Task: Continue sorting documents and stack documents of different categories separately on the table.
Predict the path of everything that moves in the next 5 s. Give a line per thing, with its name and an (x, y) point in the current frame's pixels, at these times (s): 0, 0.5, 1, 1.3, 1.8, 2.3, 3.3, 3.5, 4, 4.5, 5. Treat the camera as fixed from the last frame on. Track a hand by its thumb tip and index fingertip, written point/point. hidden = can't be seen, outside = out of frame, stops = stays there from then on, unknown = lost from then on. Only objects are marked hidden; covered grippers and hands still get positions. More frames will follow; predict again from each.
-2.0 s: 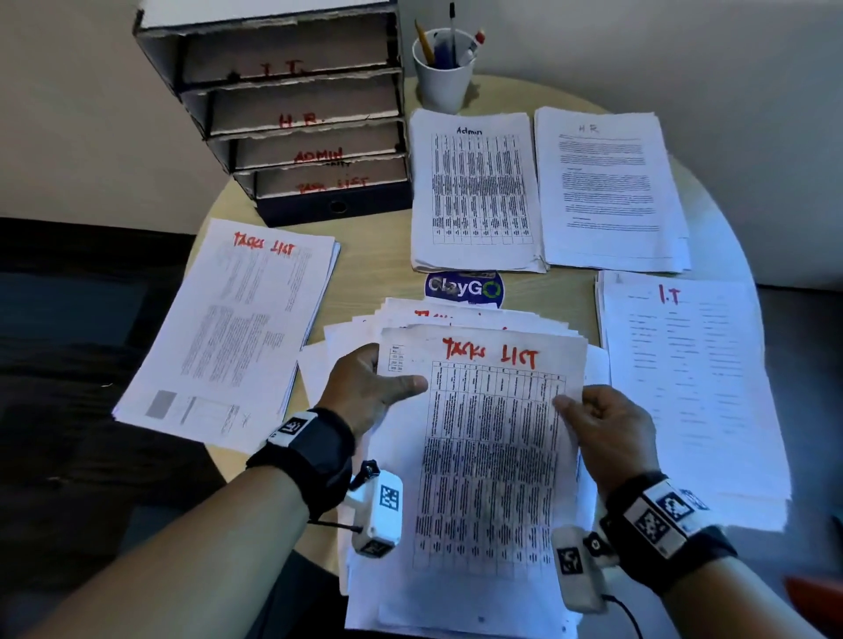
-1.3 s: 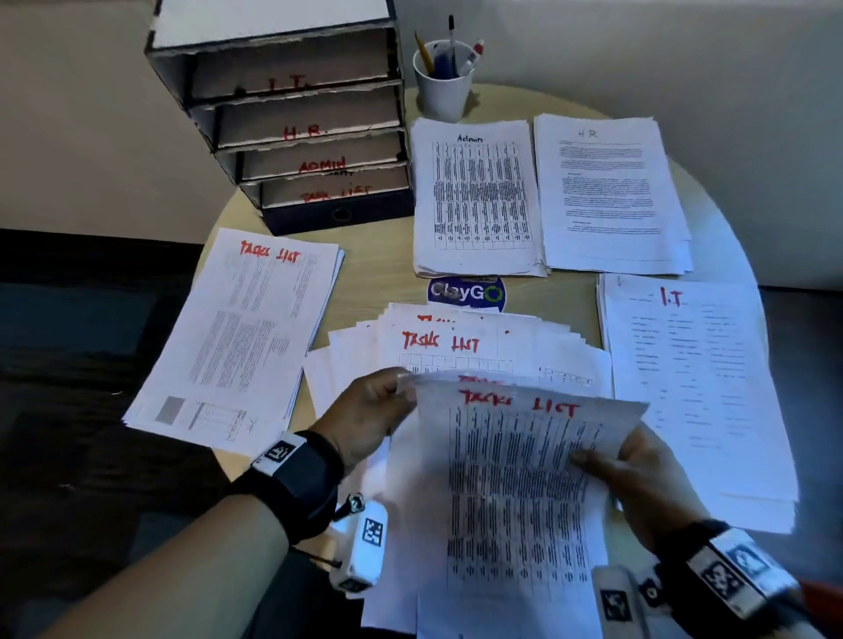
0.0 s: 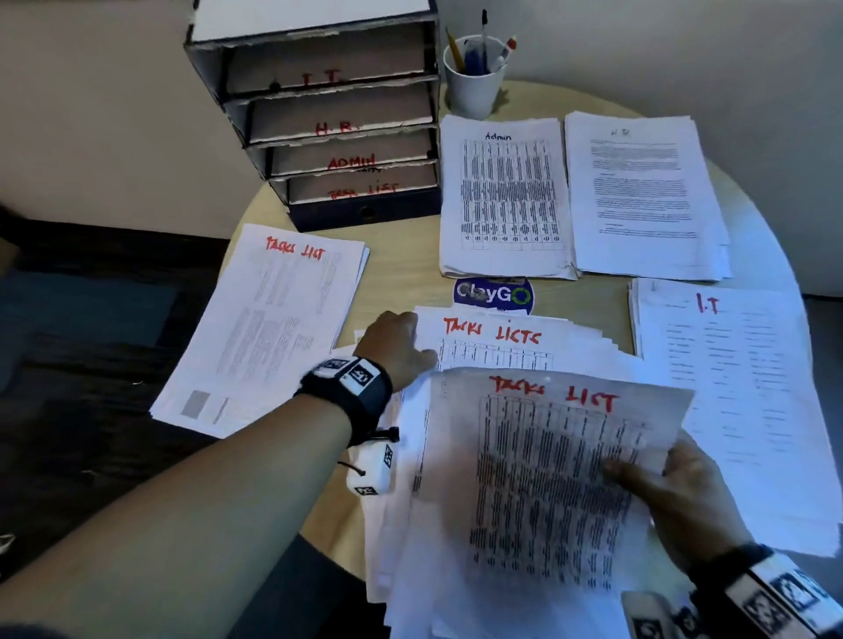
Task List sheets: (543, 501) (546, 512) (540, 517) (538, 515) (538, 516) (526, 499) (545, 510) (539, 487) (536, 502) (540, 519) (539, 470)
left hand: (434, 356)/(413, 346) (448, 345)/(431, 312) (436, 329)/(438, 309) (435, 327)/(428, 299) (432, 318)/(433, 319) (465, 360)/(460, 367) (432, 348)/(434, 334) (432, 341)/(435, 340) (409, 350)/(404, 353) (421, 343)/(427, 338) (414, 352)/(404, 369)
right hand: (601, 469)/(608, 435) (609, 487)/(611, 442) (603, 489)/(604, 464) (605, 490)/(604, 466) (599, 484)/(603, 470) (587, 453)/(588, 431) (631, 483)/(595, 468) (597, 426)/(593, 433) (590, 472)/(590, 467) (604, 488)/(603, 476) (586, 426)/(588, 395)

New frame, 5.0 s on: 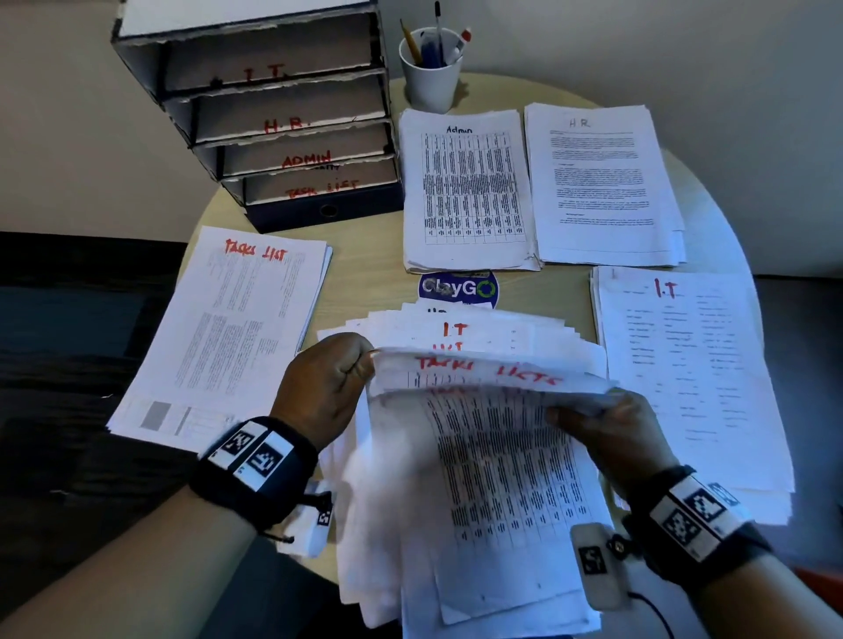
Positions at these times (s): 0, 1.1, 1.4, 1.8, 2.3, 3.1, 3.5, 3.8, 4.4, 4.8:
Task List sheets: (501, 461) (508, 501) (506, 485) (509, 483) (514, 480) (482, 443) (534, 467) (475, 378) (488, 369) (482, 353)
left hand: (372, 351)/(365, 369) (409, 412)/(415, 402) (383, 369)/(402, 355) (387, 371)/(383, 358) (411, 385)/(420, 393) (419, 405)/(418, 408) (442, 377)/(452, 383) (395, 411)/(374, 383) (414, 356)/(388, 309) (412, 343)/(394, 300)
right hand: (548, 415)/(548, 385) (595, 425)/(585, 378) (553, 433)/(550, 399) unknown

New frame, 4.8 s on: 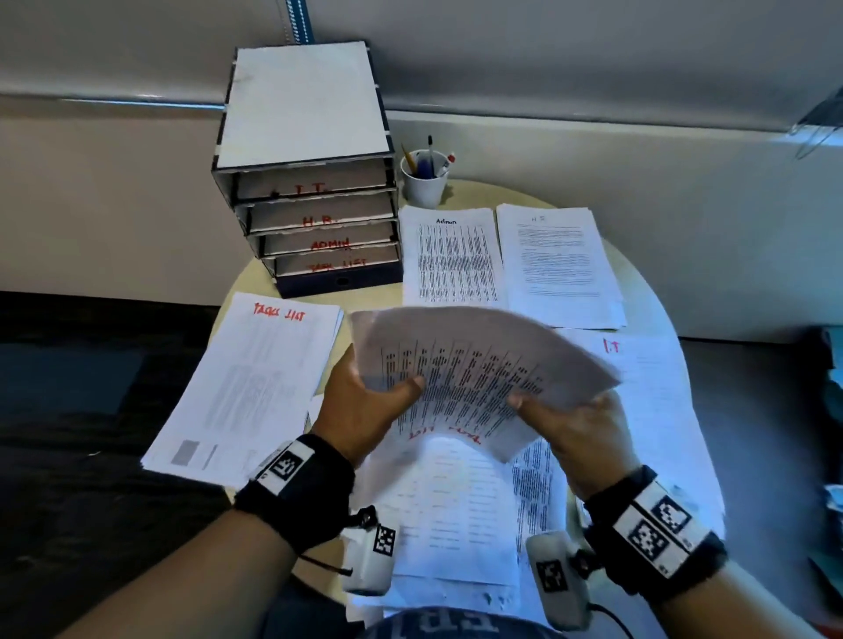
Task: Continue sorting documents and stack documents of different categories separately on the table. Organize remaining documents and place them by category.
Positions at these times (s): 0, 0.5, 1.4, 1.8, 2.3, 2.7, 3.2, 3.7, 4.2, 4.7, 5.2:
Task List sheets: (468, 389) (453, 387) (243, 364) (257, 374) stops
I.T. sheets: (454, 507) (454, 507) (454, 507) (454, 507) (454, 507) (474, 441) (494, 467) (484, 479) (469, 403) (464, 401) (481, 465)
left hand: (418, 378)/(405, 348) (381, 372)/(374, 353) (207, 428)/(212, 451) (234, 421)/(235, 442) (390, 459)/(378, 439) (415, 433)/(407, 425) (397, 454)/(416, 437) (404, 415)/(396, 416) (406, 431)/(380, 426) (386, 433)/(396, 421) (388, 417)/(380, 415)
right hand: (513, 398)/(527, 367) (515, 396)/(515, 394) (469, 435)/(458, 409) (480, 460)/(471, 433) (481, 493)/(481, 463) (495, 481)/(511, 435) (536, 475)/(543, 471) (531, 491)/(532, 483) (513, 437)/(519, 437) (532, 456)/(538, 409) (538, 468)/(537, 443)

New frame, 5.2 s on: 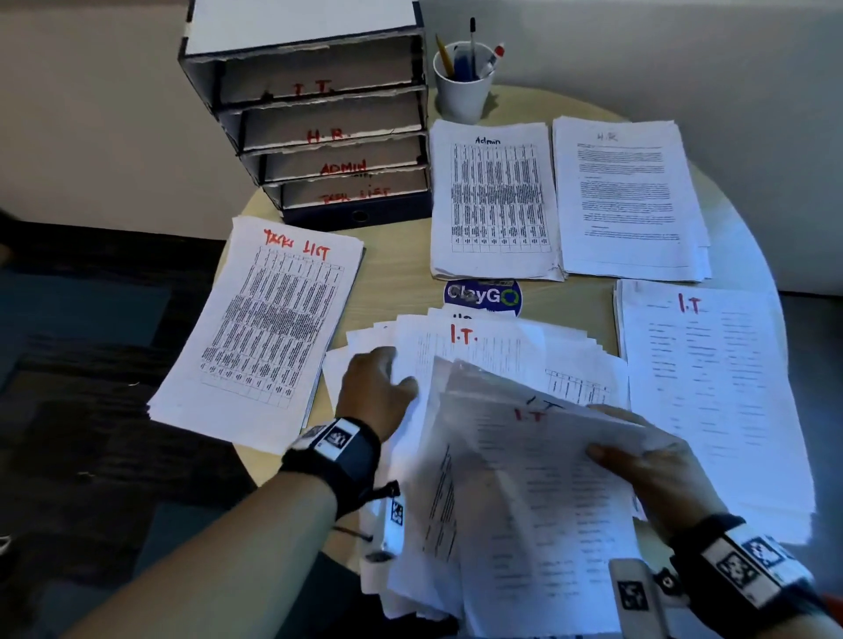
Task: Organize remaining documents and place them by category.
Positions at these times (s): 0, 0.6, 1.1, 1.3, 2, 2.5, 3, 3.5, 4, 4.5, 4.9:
I.T. sheets: (540, 507) (529, 498) (529, 514) (520, 471) (473, 438) (515, 231) (488, 348) (543, 393) (753, 437) (713, 404) (713, 404)
fanned pile of mixed documents: (415, 428) (415, 428) (415, 428) (415, 428) (415, 428) (415, 428) (415, 428) (415, 428) (415, 428) (415, 428) (441, 422)
left hand: (410, 382)/(402, 377) (426, 425)/(430, 427) (443, 386)/(460, 404) (444, 400)/(455, 410) (455, 374)/(457, 378) (421, 305)/(416, 272) (438, 389)/(426, 346) (500, 395)/(501, 388) (505, 417)/(503, 363) (466, 507)/(470, 419) (451, 447)/(411, 404)
right hand: (590, 453)/(590, 423) (588, 466)/(600, 465) (589, 471)/(600, 472) (589, 437)/(594, 409) (522, 382)/(516, 380) (570, 340)/(585, 321) (536, 399)/(545, 372) (664, 449)/(687, 368) outside (801, 433)/outside (566, 458)/(596, 429)

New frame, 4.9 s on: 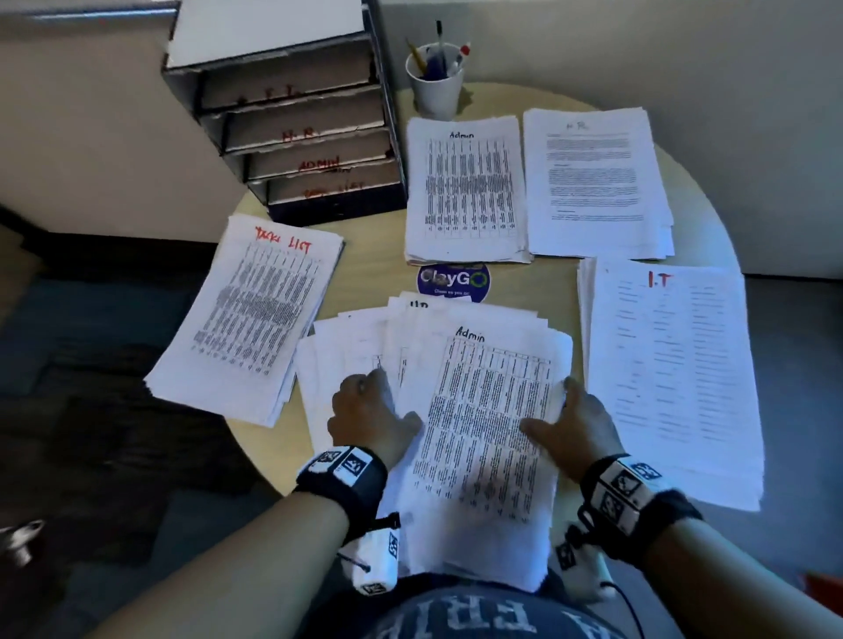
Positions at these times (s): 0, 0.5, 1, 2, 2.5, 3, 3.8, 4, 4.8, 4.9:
Admin sheets: (481, 435) (479, 439) (482, 435) (507, 481) (496, 474) (486, 467) (455, 459) (467, 461) (501, 467) (500, 459)
fanned pile of mixed documents: (402, 389) (378, 416) stops
left hand: (416, 414)/(383, 377) (357, 399)/(363, 376) (408, 371)/(417, 357) (391, 368)/(414, 366) (444, 346)/(452, 306) (411, 323)/(413, 323) (375, 334)/(378, 332) (388, 363)/(392, 363) (428, 325)/(434, 323) (419, 321)/(420, 324)
right hand: (522, 423)/(554, 397) (537, 433)/(570, 410) (567, 424)/(564, 424) (558, 451)/(565, 436) unknown

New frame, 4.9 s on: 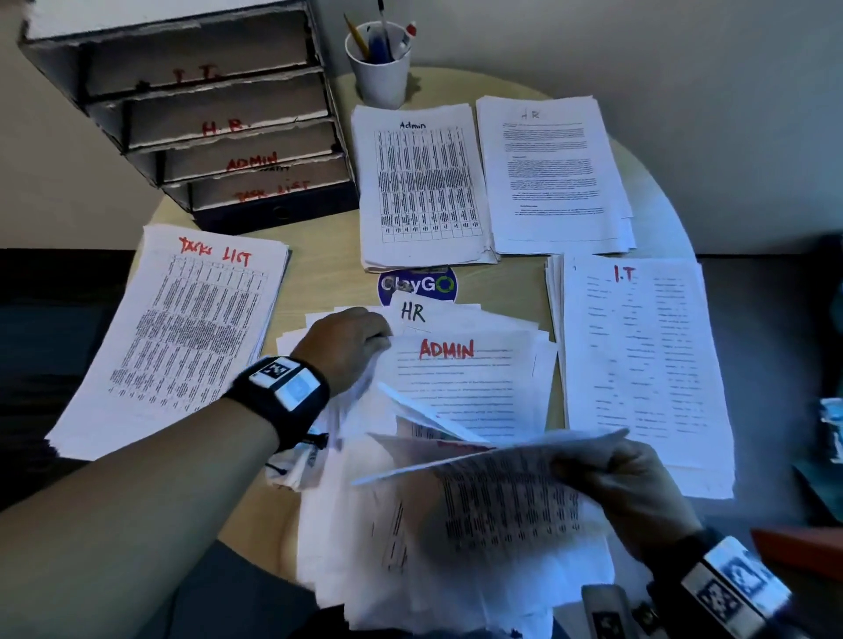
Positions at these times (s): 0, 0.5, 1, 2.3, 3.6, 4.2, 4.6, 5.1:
Admin sheets: (494, 494) (473, 456) (464, 461) (470, 442) (470, 486) (462, 435) (462, 462) (461, 461)
left hand: (385, 338)/(386, 341) (361, 340)/(359, 346) (332, 361)/(354, 358) (354, 350)/(329, 364) (343, 355)/(348, 347) (343, 359)/(332, 362) (339, 355)/(342, 357) (345, 356)/(335, 375)
right hand: (562, 482)/(552, 459) (514, 404)/(512, 355) (522, 417)/(524, 425) (519, 382)/(512, 389) (532, 443)/(530, 434) (496, 378)/(508, 362) (507, 424)/(507, 390) (511, 407)/(512, 395)

